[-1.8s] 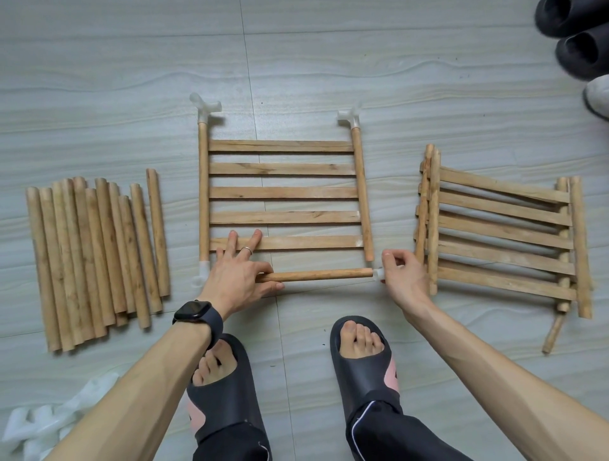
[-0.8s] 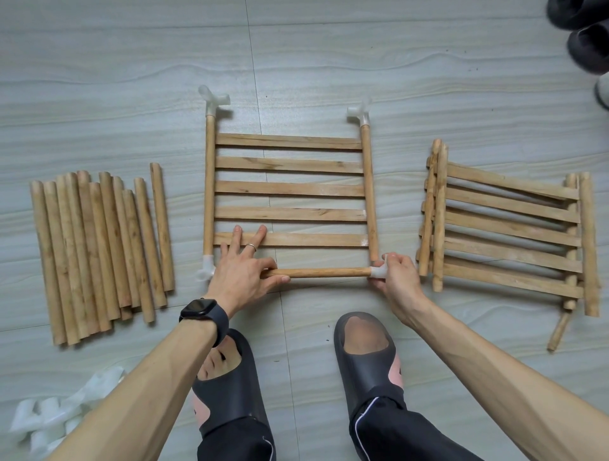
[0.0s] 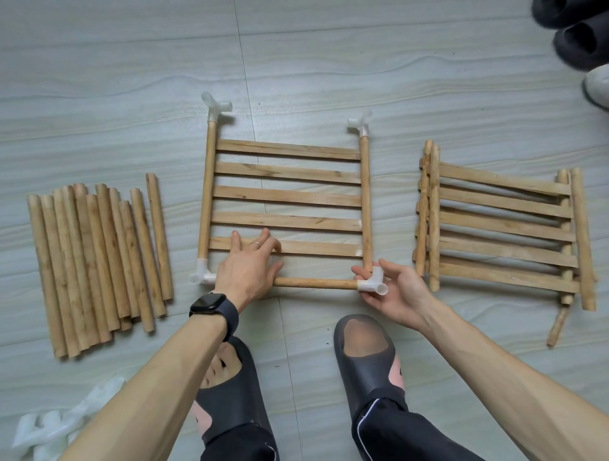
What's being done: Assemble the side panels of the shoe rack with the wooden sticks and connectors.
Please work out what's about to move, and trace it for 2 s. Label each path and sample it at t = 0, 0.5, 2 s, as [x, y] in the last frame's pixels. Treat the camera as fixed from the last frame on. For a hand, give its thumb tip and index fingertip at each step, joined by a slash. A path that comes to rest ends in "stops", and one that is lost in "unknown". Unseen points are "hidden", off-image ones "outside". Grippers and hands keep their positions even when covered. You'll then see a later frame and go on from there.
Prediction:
slatted wooden panel: [287, 197] [291, 182] [301, 160]
round wooden stick: [290, 282] [297, 276] [306, 266]
white plastic connector: [374, 283] [387, 273] [397, 253]
left hand: [280, 262]/[276, 251] [276, 236]/[278, 229] [279, 230]/[281, 215]
right hand: [376, 262]/[366, 264] [386, 246]/[375, 247] [401, 213]/[383, 222]

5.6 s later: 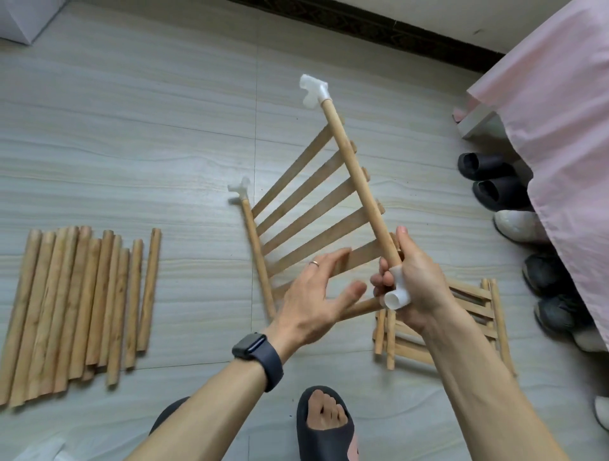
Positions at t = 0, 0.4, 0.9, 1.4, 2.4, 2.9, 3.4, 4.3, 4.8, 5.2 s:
slatted wooden panel: [312, 211] [279, 262] [277, 266] [269, 274] [283, 272] [284, 268] [283, 262] [290, 249] [292, 243] [296, 246]
round wooden stick: [341, 314] [286, 345] [279, 351] [272, 362] [306, 354] [310, 348] [307, 344] [329, 322] [329, 318] [334, 318]
white plastic connector: [397, 293] [364, 337] [360, 339] [353, 346] [373, 327] [374, 323] [372, 320] [371, 300] [370, 300] [376, 299]
white plastic connector: [241, 188] [219, 194] [218, 197] [204, 205] [207, 209] [209, 202] [209, 195] [220, 176] [230, 168] [229, 174]
white plastic connector: hidden [189, 345] [186, 352] [194, 373] [225, 381] [232, 367] [228, 365] [273, 341] [271, 336] [272, 341]
left hand: [363, 291]/[346, 249] [279, 346]/[283, 300] [276, 350]/[281, 299] [219, 297]/[211, 285] [229, 363]/[226, 339] [220, 355]/[231, 341] [220, 348]/[229, 332] [265, 325]/[267, 317] [268, 313]/[270, 311] [270, 316]/[275, 317]
right hand: [400, 225]/[380, 246] [381, 309]/[353, 324] [309, 350]/[309, 295] [310, 353]/[303, 310] [337, 341]/[325, 299] [342, 338]/[327, 295] [341, 335]/[324, 291] [259, 359]/[274, 325] [257, 344]/[275, 339] [261, 349]/[281, 339]

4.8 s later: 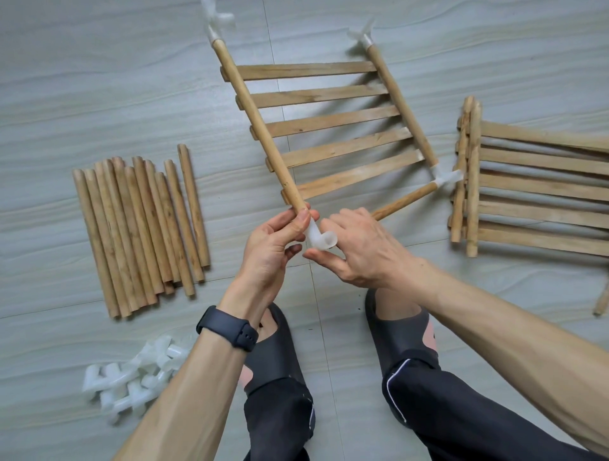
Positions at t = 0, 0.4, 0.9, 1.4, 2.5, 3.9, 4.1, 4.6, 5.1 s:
slatted wooden panel: [328, 121] [334, 125] [336, 125] [323, 136] [314, 123] [295, 156] [301, 160] [302, 155] [307, 159]
round wooden stick: [390, 209] [395, 208] [399, 207] [379, 213] [371, 214] [317, 243] [321, 245] [320, 236] [328, 238]
white plastic connector: [445, 177] [453, 174] [465, 164] [440, 177] [431, 184] hidden hidden hidden hidden
white plastic connector: [215, 21] [220, 34] [218, 51] [208, 65] [197, 22] [190, 93] [202, 90] [205, 85] [208, 90]
white plastic connector: [322, 238] [324, 242] [326, 237] [303, 251] [297, 239] hidden hidden hidden hidden
left hand: [312, 214]/[316, 211] [316, 216]/[324, 217] [315, 218]/[323, 218] [288, 228]/[300, 232] [281, 217]/[295, 219] [257, 257]/[251, 202] [241, 257]/[244, 213] [237, 243]/[241, 219] [245, 247]/[241, 220]
right hand: [308, 248]/[329, 240] [313, 253]/[336, 239] [317, 246]/[339, 239] [306, 264]/[313, 228] [288, 247]/[312, 241] [368, 235]/[361, 190] [391, 233]/[372, 188] [402, 216]/[386, 198] [408, 215]/[400, 192]

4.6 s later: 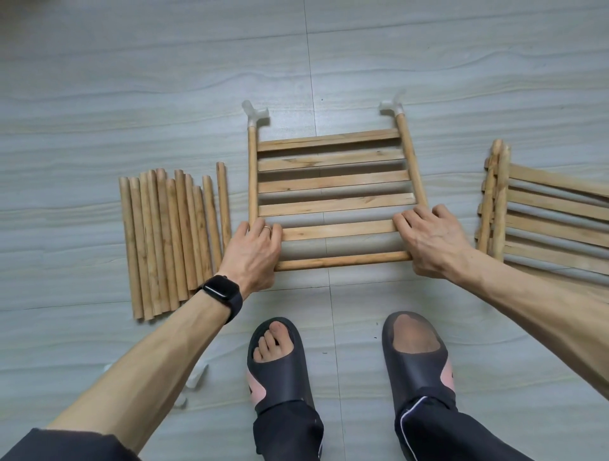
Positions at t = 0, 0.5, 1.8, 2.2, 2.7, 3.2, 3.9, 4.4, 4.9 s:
slatted wooden panel: [333, 182] [337, 185] [349, 188] [347, 178] [340, 170] [347, 169] stops
round wooden stick: [343, 260] [350, 263] [273, 210] [283, 137] [329, 97] [341, 95] stops
round wooden stick: hidden hidden hidden hidden hidden [126, 230] [166, 192] [398, 246] [382, 249]
white plastic connector: hidden hidden [297, 281] [244, 196] [260, 108] [270, 98] stops
white plastic connector: [254, 114] [255, 118] [404, 92] [463, 161] hidden hidden [432, 240] stops
white plastic connector: hidden hidden [255, 141] [327, 81] [400, 90] [411, 94] stops
left hand: [263, 260]/[269, 237] [270, 264]/[268, 237] [276, 225]/[283, 186] [319, 244]/[306, 214] [266, 217]/[264, 190] [154, 241]/[127, 234] [159, 244]/[152, 234] [279, 252]/[257, 243] [271, 251]/[268, 252]
right hand: [426, 248]/[410, 229] [432, 248]/[425, 224] [411, 246]/[426, 230] [358, 273]/[357, 268] [418, 237]/[423, 217] [386, 251]/[396, 220] [332, 251]/[354, 221] [413, 237]/[402, 248] [392, 238]/[383, 251]

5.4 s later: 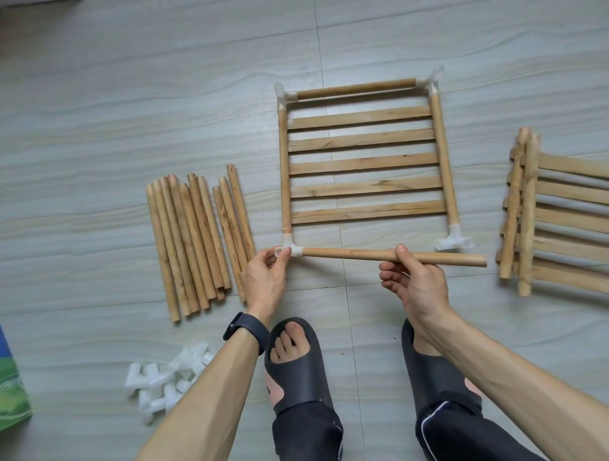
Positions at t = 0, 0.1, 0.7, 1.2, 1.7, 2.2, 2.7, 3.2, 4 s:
slatted wooden panel: [364, 164] [364, 164] [364, 164] [352, 165] [354, 165] [354, 164] [354, 165] stops
round wooden stick: [394, 256] [388, 257] [370, 254] [365, 256] [363, 255] [364, 253] [363, 250] [358, 252] [360, 258]
white plastic connector: [454, 240] [454, 240] [449, 238] [441, 240] [462, 253] [457, 249] [456, 248] [445, 251] [457, 260]
left hand: [285, 246]/[280, 247] [288, 246]/[282, 248] [330, 263]/[315, 235] [353, 257]/[335, 246] [354, 255]/[336, 245] [355, 255]/[336, 247] [354, 252]/[335, 247] [355, 252]/[338, 246] [334, 212]/[334, 210]
right hand: [398, 245]/[386, 259] [392, 248]/[383, 259] [443, 236]/[438, 266] [435, 232]/[443, 237] [462, 244]/[472, 252] [458, 238]/[469, 244] [458, 234]/[465, 244] [449, 232]/[453, 256] [466, 218]/[431, 234]

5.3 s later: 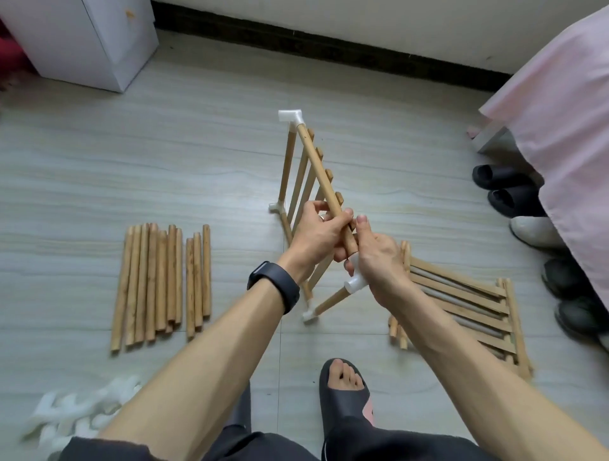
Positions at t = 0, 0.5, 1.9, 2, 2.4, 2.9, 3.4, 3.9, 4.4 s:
slatted wooden panel: [310, 195] [305, 203] [307, 208] [310, 208] [331, 229] [299, 251] [294, 246] [297, 242] [305, 244]
round wooden stick: [287, 166] [269, 168] [268, 167] [275, 168] [312, 177] [307, 208] [298, 206] [300, 205] [305, 205]
round wooden stick: [332, 301] [333, 296] [339, 292] [341, 293] [346, 303] [291, 317] [287, 310] [288, 301] [294, 304]
white plastic connector: [277, 206] [257, 209] [255, 209] [258, 210] [272, 205] [261, 196] [252, 197] [254, 195] [259, 196]
white plastic connector: [356, 278] [365, 275] [375, 272] [378, 272] [407, 287] [357, 324] [364, 310] hidden hidden
white plastic connector: [292, 117] [278, 116] [278, 117] [288, 117] [357, 143] [354, 220] [345, 212] [346, 211] [352, 211]
left hand: [351, 209]/[334, 208] [351, 209]/[342, 211] [361, 211]/[346, 214] [364, 210]/[349, 216] [375, 262]/[360, 246] [275, 315]/[285, 281] [277, 308]/[282, 275] [277, 300]/[284, 268] [249, 293]/[252, 276]
right hand: [364, 211]/[338, 242] [365, 206]/[343, 245] [378, 215]/[361, 240] [380, 216]/[365, 239] [405, 244]/[397, 255] [374, 279]/[368, 294] [331, 313]/[326, 282] [333, 304]/[330, 284] [342, 306]/[338, 291]

